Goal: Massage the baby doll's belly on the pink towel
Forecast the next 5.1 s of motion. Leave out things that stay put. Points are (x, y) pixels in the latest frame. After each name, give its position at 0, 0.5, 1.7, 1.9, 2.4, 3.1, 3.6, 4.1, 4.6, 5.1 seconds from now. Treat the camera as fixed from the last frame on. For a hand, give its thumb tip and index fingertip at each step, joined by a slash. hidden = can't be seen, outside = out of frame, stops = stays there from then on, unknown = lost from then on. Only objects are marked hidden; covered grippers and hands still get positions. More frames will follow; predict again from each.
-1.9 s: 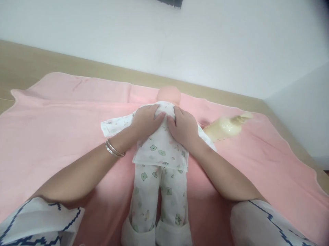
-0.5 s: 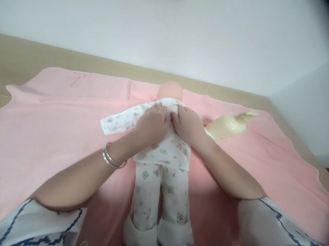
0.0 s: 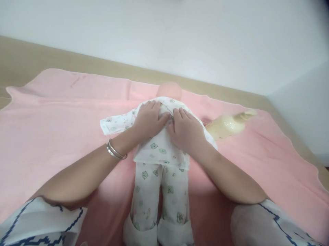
left hand: (167, 113)/(162, 109) (167, 124)/(166, 111) (165, 112)/(161, 104) (164, 113)/(161, 105) (164, 115)/(162, 109) (162, 112)/(160, 112) (165, 123)/(166, 116) (163, 117)/(163, 116) (165, 116)/(164, 114) (164, 119)/(165, 116)
right hand: (171, 121)/(174, 110) (172, 113)/(174, 112) (170, 117)/(172, 105) (170, 117)/(172, 106) (170, 118)/(173, 104) (166, 126)/(170, 112) (171, 115)/(172, 110) (170, 126)/(174, 119) (171, 114)/(170, 110) (172, 119)/(171, 112)

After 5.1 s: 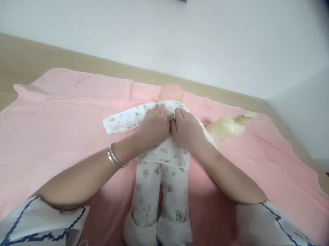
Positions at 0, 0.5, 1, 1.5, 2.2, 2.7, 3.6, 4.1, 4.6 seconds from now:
left hand: (166, 119)/(167, 117) (165, 113)/(163, 116) (168, 118)/(169, 114) (167, 111)/(164, 103) (166, 111)/(165, 104) (166, 112)/(166, 104) (166, 112)/(166, 104) (169, 110)/(167, 101) (234, 84)/(246, 95)
right hand: (173, 119)/(173, 113) (173, 119)/(173, 118) (175, 115)/(174, 111) (170, 122)/(173, 110) (170, 119)/(166, 105) (171, 120)/(165, 104) (173, 117)/(173, 96) (272, 74)/(281, 56) (234, 82)/(220, 91)

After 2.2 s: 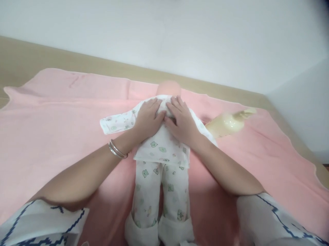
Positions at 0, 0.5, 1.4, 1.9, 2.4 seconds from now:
left hand: (164, 110)/(163, 102) (164, 110)/(164, 103) (164, 110)/(163, 102) (166, 109)/(165, 99) (232, 79)/(245, 91)
right hand: (168, 117)/(164, 104) (169, 119)/(163, 103) (171, 116)/(171, 94) (271, 68)/(281, 48) (233, 77)/(219, 87)

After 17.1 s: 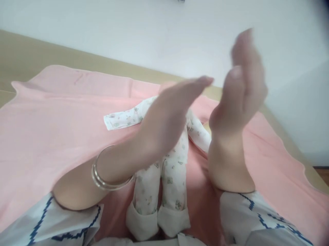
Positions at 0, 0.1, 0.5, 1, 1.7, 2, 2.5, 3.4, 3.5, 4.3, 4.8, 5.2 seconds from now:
left hand: (188, 79)/(209, 80) (176, 82)/(186, 70) (158, 98)/(164, 93) (158, 106)/(163, 101) (155, 106)/(162, 101) (155, 107)/(161, 101) (156, 107)/(162, 102) (164, 115)/(163, 108) (164, 119)/(167, 112) (164, 118)/(165, 118) (164, 108)/(164, 107) (163, 105)/(160, 100)
right hand: (238, 69)/(232, 31) (194, 85)/(181, 76) (162, 106)/(154, 101) (168, 113)/(172, 100) (164, 119)/(164, 104) (159, 126)/(159, 110) (164, 120)/(167, 104) (172, 106)/(177, 102) (173, 106)/(176, 103) (170, 110)/(176, 102) (161, 128)/(166, 111) (172, 108)/(175, 102)

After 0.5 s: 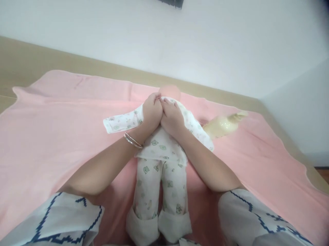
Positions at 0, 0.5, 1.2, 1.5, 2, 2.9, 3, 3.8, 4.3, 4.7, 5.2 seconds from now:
left hand: (157, 102)/(163, 96) (157, 109)/(162, 104) (155, 110)/(161, 104) (154, 110)/(160, 104) (155, 110)/(161, 105) (163, 118)/(162, 111) (164, 122)/(166, 115) (164, 121)/(165, 121) (163, 111)/(164, 110) (162, 109)/(160, 103) (162, 109)/(159, 103)
right hand: (161, 110)/(153, 104) (167, 116)/(171, 103) (163, 122)/(163, 107) (158, 129)/(158, 113) (164, 123)/(166, 107) (171, 109)/(176, 105) (172, 109)/(175, 106) (170, 113)/(175, 105) (160, 132)/(165, 114) (171, 111)/(174, 105) (172, 109)/(173, 107)

